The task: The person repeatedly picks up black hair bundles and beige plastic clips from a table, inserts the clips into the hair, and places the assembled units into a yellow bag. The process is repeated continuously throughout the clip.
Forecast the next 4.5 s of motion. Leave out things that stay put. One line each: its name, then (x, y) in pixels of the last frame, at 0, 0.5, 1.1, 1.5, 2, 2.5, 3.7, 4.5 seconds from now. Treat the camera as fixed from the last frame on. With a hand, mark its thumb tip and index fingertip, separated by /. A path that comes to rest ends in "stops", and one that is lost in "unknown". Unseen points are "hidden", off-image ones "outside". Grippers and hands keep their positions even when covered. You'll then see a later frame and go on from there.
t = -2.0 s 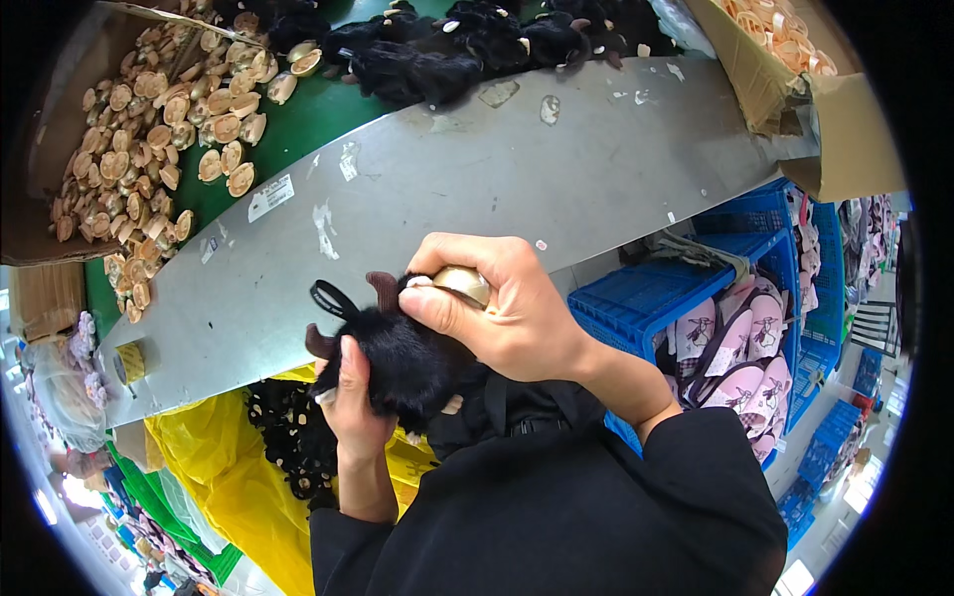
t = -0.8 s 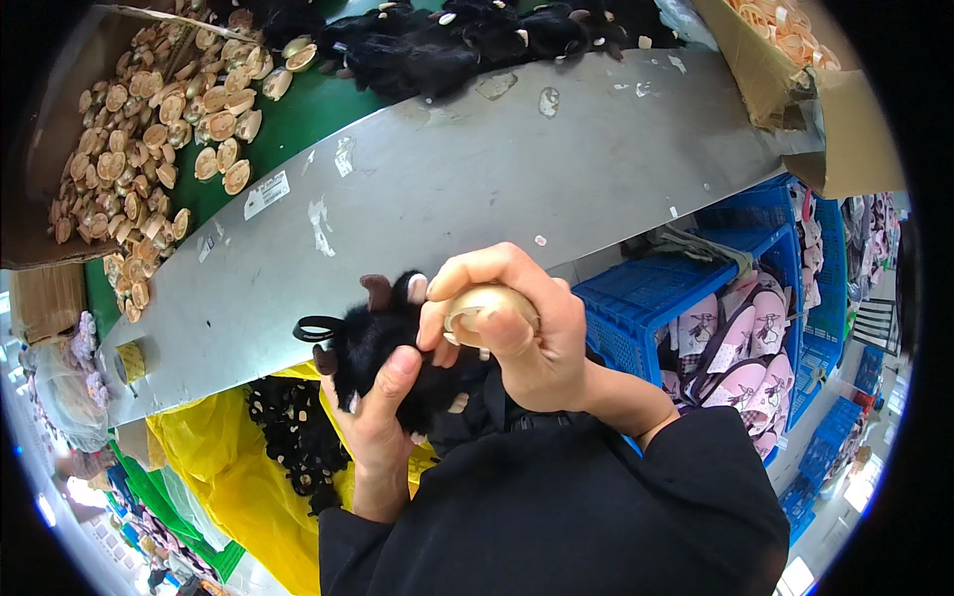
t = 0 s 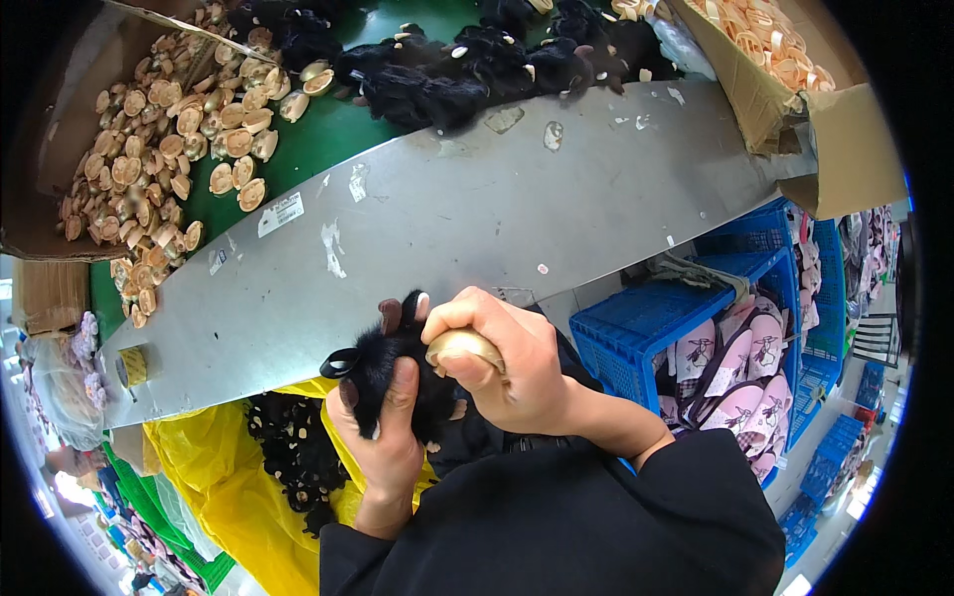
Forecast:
black furry plush toy with brown horns: (391, 375) (368, 340) (367, 360) (369, 400) (384, 381) (396, 377) (410, 389) (371, 352)
gold domed plastic face shell: (465, 353) (395, 339) (409, 338) (378, 358) (381, 330) (382, 323) (391, 320) (423, 340)
left hand: (404, 354)/(395, 319) (388, 332)/(399, 323) (377, 363)/(388, 332) (321, 391)/(364, 342) (328, 381)/(354, 333) (354, 394)/(383, 339) (449, 421)/(429, 376) (373, 369)/(366, 327)
right hand: (434, 364)/(435, 331) (381, 369)/(385, 290) (380, 350)/(409, 320) (351, 358)/(363, 352) (356, 311)/(362, 329) (362, 303)/(374, 331) (360, 316)/(381, 329) (407, 363)/(401, 316)

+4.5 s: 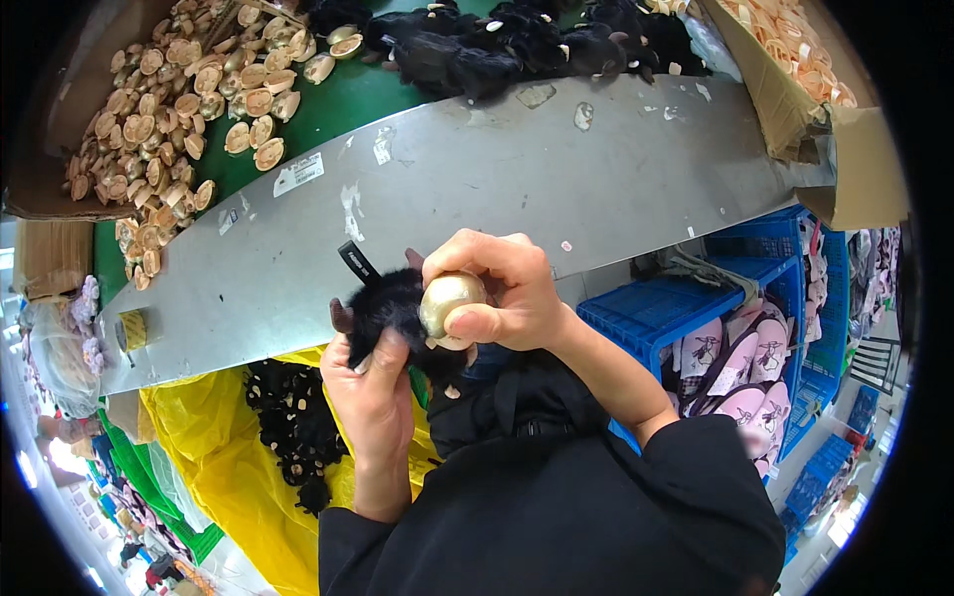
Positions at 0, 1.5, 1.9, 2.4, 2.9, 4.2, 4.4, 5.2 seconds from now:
black furry plush toy with brown horns: (395, 316) (403, 321) (403, 320) (424, 347) (416, 362) (481, 379) (491, 388) (464, 368)
gold domed plastic face shell: (452, 305) (452, 306) (447, 317) (464, 366) (451, 389) hidden hidden hidden
left hand: (396, 335)/(388, 291) (424, 332)/(396, 322) (438, 332)/(407, 311) (441, 367)/(416, 356) (430, 380)/(413, 358) (508, 410)/(463, 351) (511, 406)/(458, 370) (480, 376)/(440, 381)
right hand: (434, 329)/(429, 280) (415, 326)/(436, 266) (432, 327)/(434, 260) (482, 383)/(432, 325) (474, 423)/(436, 368) (482, 417)/(501, 368) (489, 427)/(504, 384) (478, 376)/(494, 364)

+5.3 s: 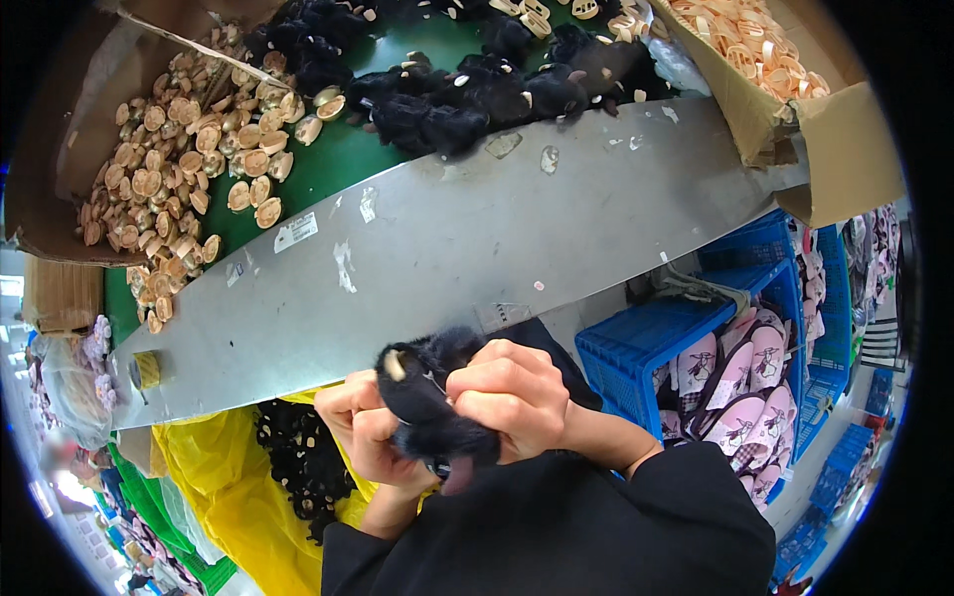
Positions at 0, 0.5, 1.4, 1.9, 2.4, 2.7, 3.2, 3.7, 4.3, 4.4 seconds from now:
black furry plush toy with brown horns: (434, 402) (425, 401) (454, 349) (454, 360) (453, 379) (453, 370) (461, 388) (445, 364) (426, 355) (426, 350)
left hand: (447, 404)/(410, 415) (448, 417)/(371, 396) (440, 386)/(424, 373) (431, 370)/(423, 384) (430, 373)/(415, 386) (422, 364)/(404, 360) (457, 406)/(443, 344) (445, 378)/(416, 352) (446, 364)/(427, 348) (435, 363)/(420, 347)
right hand: (448, 411)/(453, 400) (448, 419)/(451, 404) (462, 342)/(461, 272) (464, 398)/(429, 329) (465, 399)/(427, 351) (460, 382)/(418, 340) (478, 358)/(447, 386) (448, 391)/(437, 314) (456, 372)/(436, 347) (475, 339)/(461, 314)

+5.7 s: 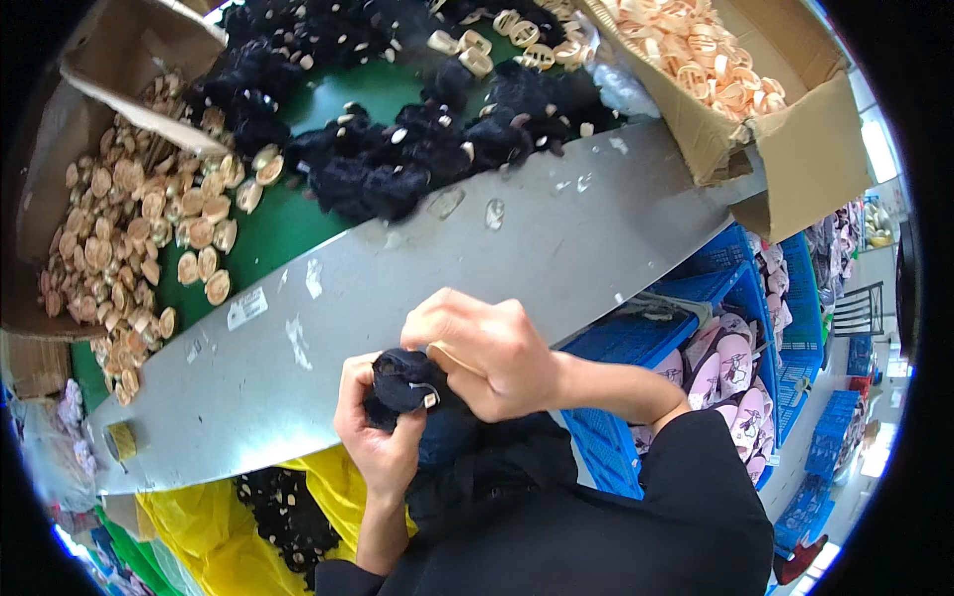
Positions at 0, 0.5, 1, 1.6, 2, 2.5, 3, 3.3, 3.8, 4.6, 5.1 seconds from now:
black furry plush toy with brown horns: (405, 384) (376, 437) (383, 467) (397, 477) (396, 479) (368, 426) (375, 405) (373, 405) (374, 400) (344, 390) (191, 511)
gold domed plastic face shell: hidden hidden hidden hidden hidden hidden hidden hidden hidden (339, 390) (175, 493)
beige slotted plastic clip ring: (455, 358) (433, 473) (412, 466) (398, 441) (424, 469) (401, 446) (412, 416) (395, 406) hidden hidden hidden
left hand: (413, 399)/(391, 379) (414, 436)/(381, 427) (430, 450)/(393, 443) (426, 445)/(390, 451) (439, 458)/(408, 453) (368, 423)/(340, 414) (381, 428)/(380, 419) (391, 414)/(379, 431) (403, 411)/(391, 422) (303, 436)/(310, 386) (214, 523)/(199, 520)
right hand: (444, 352)/(424, 330) (418, 467)/(388, 456) (400, 491)/(387, 439) (394, 463)/(385, 429) (380, 413)/(409, 441) (369, 451)/(390, 421) (385, 421)/(420, 401) (399, 396)/(377, 386) (382, 344)/(375, 350) (384, 416)/(378, 414) (463, 341)/(458, 340)

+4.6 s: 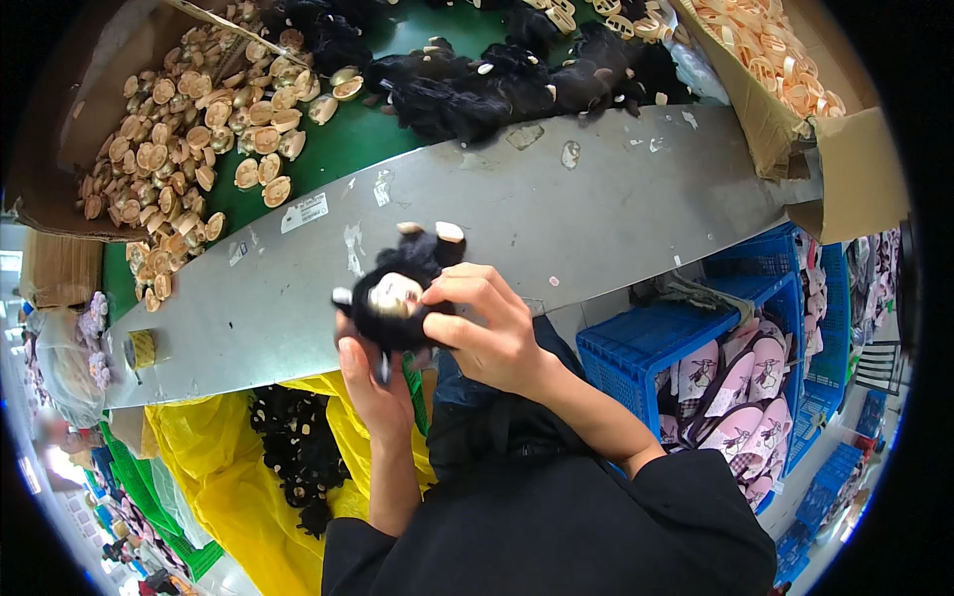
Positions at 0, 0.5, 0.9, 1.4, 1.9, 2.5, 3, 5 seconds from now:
black furry plush toy with brown horns: (400, 295) (199, 418) hidden hidden hidden hidden hidden hidden
gold domed plastic face shell: (395, 295) (187, 397) hidden hidden hidden hidden hidden hidden
gold domed plastic face shell: hidden hidden hidden (224, 236) (512, 235) (572, 262) hidden hidden
black furry plush toy with brown horns: (452, 109) (452, 109) (452, 109) (452, 109) (452, 109) (413, 94) (434, 256) (452, 367)
left hand: (346, 336)/(362, 290) (221, 434)/(206, 429) (225, 327)/(212, 322) (247, 224)/(244, 220) (499, 216)/(503, 169) (404, 132)/(399, 102) (429, 281)/(399, 214) (388, 336)/(400, 293)
right hand: (436, 330)/(433, 323) (530, 266)/(526, 264) (570, 234)/(563, 237) (559, 254)/(554, 247) (506, 259)/(514, 211) (577, 236)/(563, 233) (495, 303)/(502, 244) (476, 338)/(477, 340)

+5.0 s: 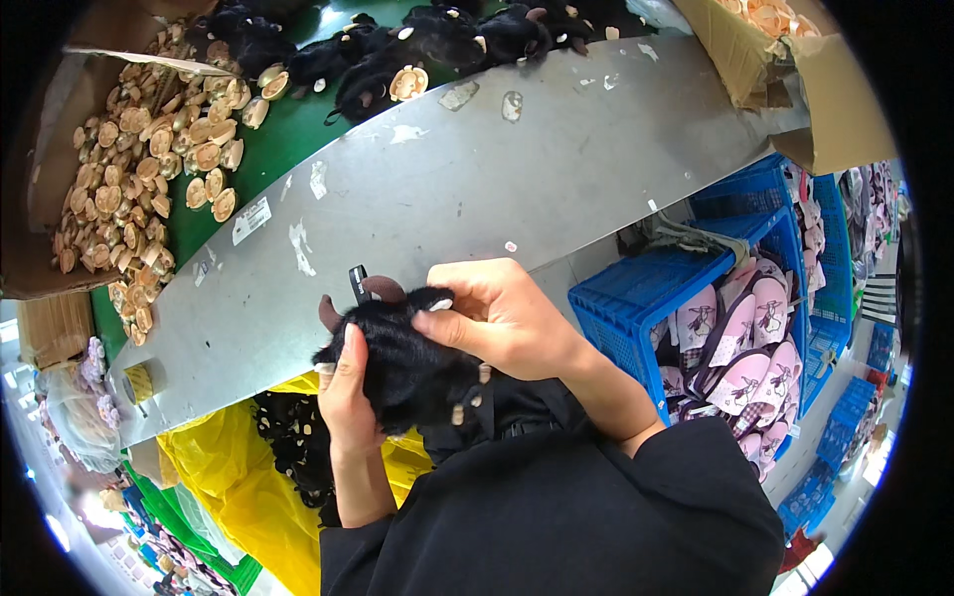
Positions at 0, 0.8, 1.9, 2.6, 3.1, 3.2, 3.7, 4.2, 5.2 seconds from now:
gold domed plastic face shell: hidden hidden hidden (504, 318) (470, 329) (469, 331) (478, 327) (464, 317) (500, 318)
black furry plush toy with brown horns: (405, 358) (401, 370) (412, 363) (382, 336) (380, 345) (382, 348) (401, 353) (394, 336) (387, 341)
left hand: (336, 335)/(346, 287) (312, 345)/(342, 296) (430, 398)/(401, 307) (393, 320)/(365, 285) (398, 330)/(372, 292) (399, 333)/(375, 294) (405, 351)/(390, 317) (412, 353)/(400, 329) (324, 330)/(348, 288)
right hand: (418, 326)/(426, 326) (402, 330)/(407, 342) (437, 340)/(449, 332) (477, 315)/(474, 292) (441, 341)/(428, 298) (441, 343)/(429, 293) (444, 336)/(439, 302) (435, 312)/(449, 281) (502, 353)/(465, 308)

